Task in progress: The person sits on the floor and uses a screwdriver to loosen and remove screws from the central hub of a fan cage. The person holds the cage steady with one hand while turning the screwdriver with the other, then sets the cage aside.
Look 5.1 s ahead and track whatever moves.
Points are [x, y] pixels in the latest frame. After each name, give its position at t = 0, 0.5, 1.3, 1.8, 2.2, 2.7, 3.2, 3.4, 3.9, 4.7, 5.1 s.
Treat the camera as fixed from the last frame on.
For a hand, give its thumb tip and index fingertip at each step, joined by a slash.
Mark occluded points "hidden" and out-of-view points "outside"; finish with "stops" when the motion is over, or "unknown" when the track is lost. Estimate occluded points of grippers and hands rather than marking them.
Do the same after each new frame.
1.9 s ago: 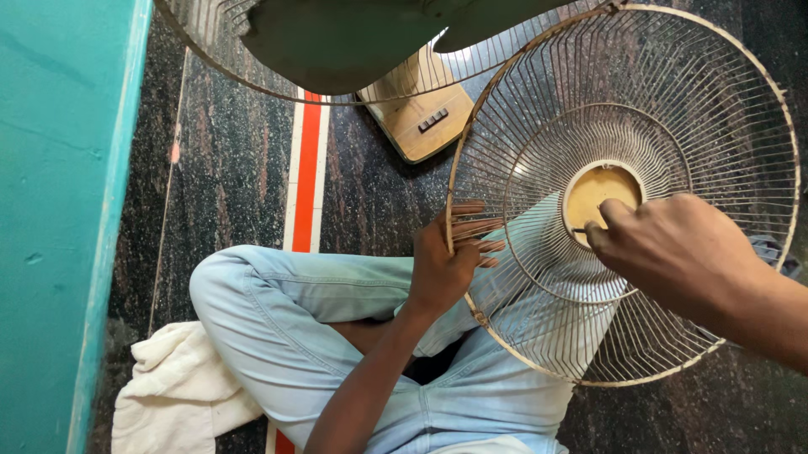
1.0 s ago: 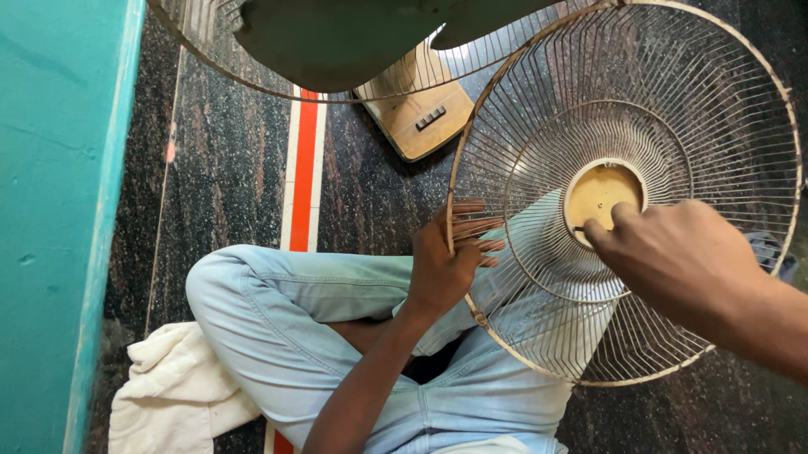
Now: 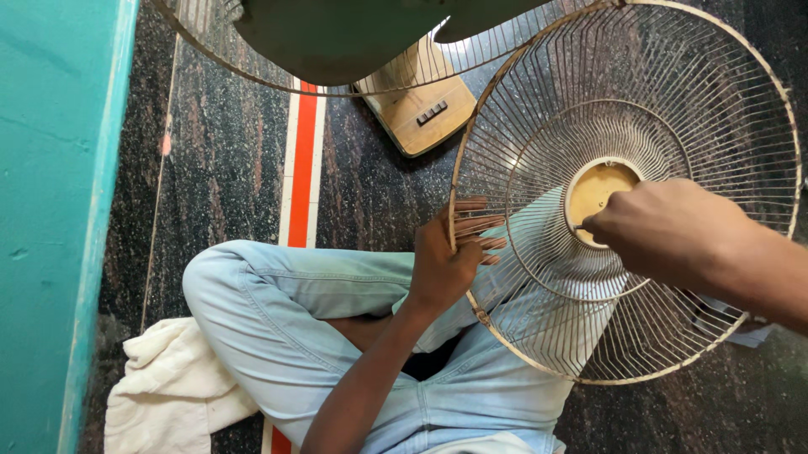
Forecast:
yellow-handled screwdriver: [585, 227] [585, 226] [647, 232] [648, 231] [644, 236] [648, 232] [646, 233] [648, 233] [587, 228] [622, 233] [673, 183]
right hand: [614, 241]/[613, 234] [629, 230]/[604, 230] [619, 239]/[622, 239] [619, 236]/[623, 235] [610, 243]/[619, 246] [615, 236]/[624, 240] [613, 238]/[626, 242] [619, 235]/[630, 246] [623, 231]/[620, 236] [613, 240]/[616, 249] [666, 199]/[648, 159]

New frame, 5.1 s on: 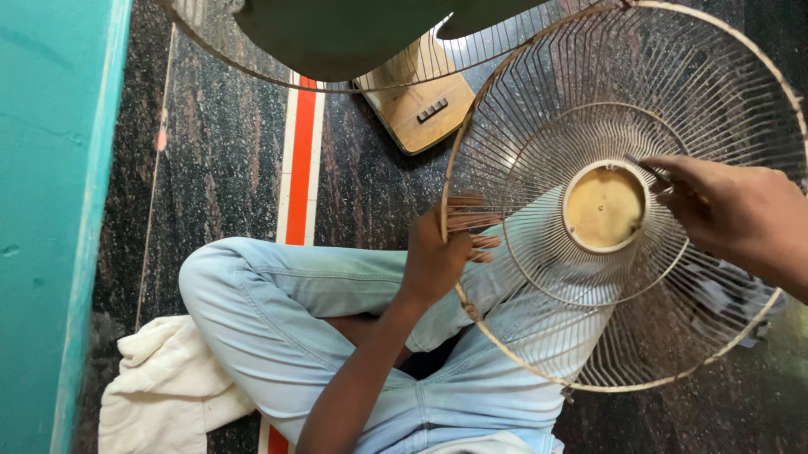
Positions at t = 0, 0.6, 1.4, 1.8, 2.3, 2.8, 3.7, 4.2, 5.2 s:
round wire fan cage with yellow hub: [606, 204] [550, 257] [532, 270] [527, 262] stops
yellow-handled screwdriver: [672, 184] [635, 261] [627, 263] [628, 255] [623, 258] [627, 258] [627, 258] [623, 260] [603, 247]
left hand: [463, 236]/[479, 200] [409, 201]/[436, 188] [377, 201]/[386, 149] [375, 189]/[390, 154] [381, 193]/[388, 149] stops
right hand: [664, 200]/[647, 160] [644, 289]/[609, 238] [640, 284]/[639, 245] [644, 276]/[652, 249] [640, 270]/[641, 247] [646, 271]/[645, 252] [647, 275]/[644, 255] [643, 280]/[644, 260] [621, 270]/[608, 243]

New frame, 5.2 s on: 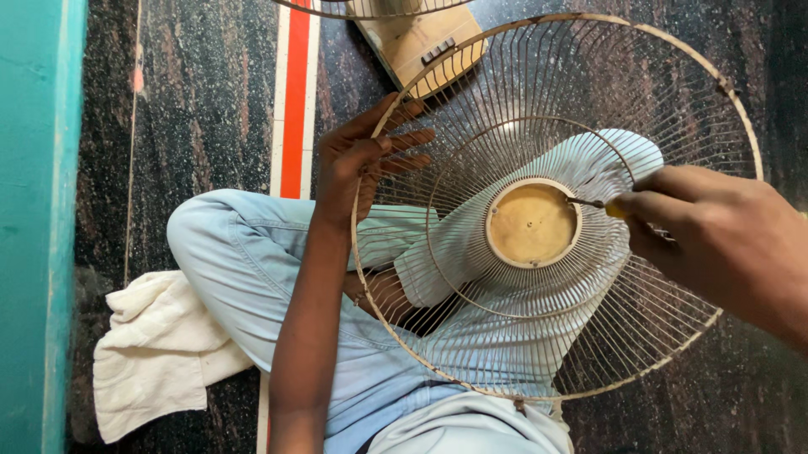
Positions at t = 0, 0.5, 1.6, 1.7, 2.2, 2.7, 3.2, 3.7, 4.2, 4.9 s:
right hand: [634, 234]/[623, 206] [638, 240]/[633, 206] [642, 241]/[632, 213] [641, 242]/[633, 214] [640, 245]/[635, 215] [630, 253]/[620, 216] [617, 241]/[614, 216] [620, 244]/[616, 219] [627, 238]/[626, 216] [631, 241]/[633, 223]

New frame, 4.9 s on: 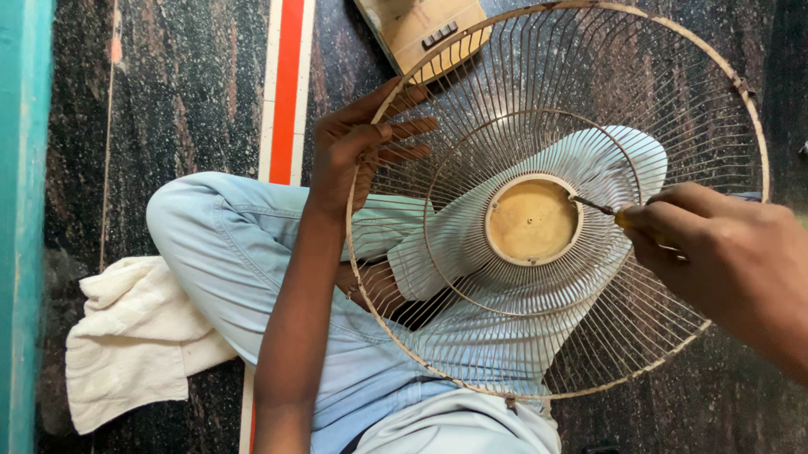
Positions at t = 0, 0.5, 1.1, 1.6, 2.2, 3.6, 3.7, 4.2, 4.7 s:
yellow-handled screwdriver: [624, 217] [607, 218] [604, 209] [607, 207] [596, 207] [604, 203] [598, 202] [594, 204] [585, 201]
right hand: [632, 239]/[635, 221] [616, 255]/[617, 223] [612, 232]/[619, 219] [619, 231]/[620, 213] [610, 240]/[622, 221] [606, 223]/[627, 211] [610, 229]/[608, 202] [625, 232]/[596, 205] [612, 229]/[608, 206]

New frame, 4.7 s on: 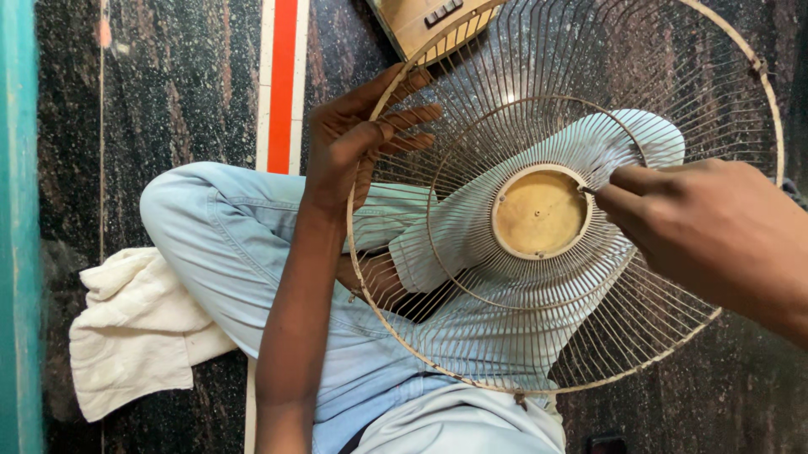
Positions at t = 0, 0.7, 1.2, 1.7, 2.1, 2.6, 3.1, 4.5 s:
yellow-handled screwdriver: [595, 193] [598, 193] [614, 199] [610, 197] [615, 197] [622, 196] [589, 192] [595, 193]
right hand: [623, 223]/[619, 199] [633, 226]/[620, 194] [626, 225]/[629, 188] [620, 224]/[626, 196] [632, 218]/[595, 187] [634, 207]/[644, 196] [628, 223]/[594, 189] [609, 210]/[629, 201]

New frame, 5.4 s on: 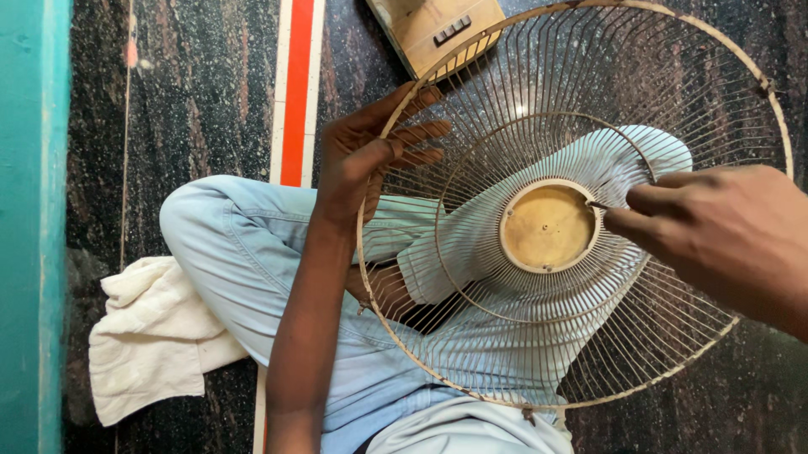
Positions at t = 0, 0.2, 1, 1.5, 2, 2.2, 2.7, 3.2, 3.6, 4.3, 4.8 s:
round wire fan cage with yellow hub: [550, 224] [551, 224] [552, 225] [554, 224] [556, 226] [553, 226] [554, 225] [554, 226] [554, 227] [573, 207] [570, 190]
yellow-handled screwdriver: [607, 208] [596, 204] [628, 213] [623, 208] [595, 204] [603, 208] [602, 209] [624, 214] [673, 235] [664, 277] [651, 279]
left hand: [395, 148]/[410, 85] [394, 148]/[409, 84] [395, 146]/[410, 83] [397, 148]/[415, 81] [399, 150]/[417, 85] [399, 150]/[417, 85] [399, 148]/[415, 83] [396, 149]/[412, 84] [397, 147]/[413, 81] [399, 139]/[403, 93] [390, 128]/[393, 96]
right hand: [656, 240]/[614, 217] [662, 234]/[621, 205] [637, 244]/[665, 220] [640, 223]/[649, 214] [638, 227]/[639, 218] [653, 239]/[650, 215] [651, 259]/[627, 227] [686, 259]/[622, 230] [670, 252]/[663, 235] [678, 307]/[657, 264] [661, 302]/[649, 273]

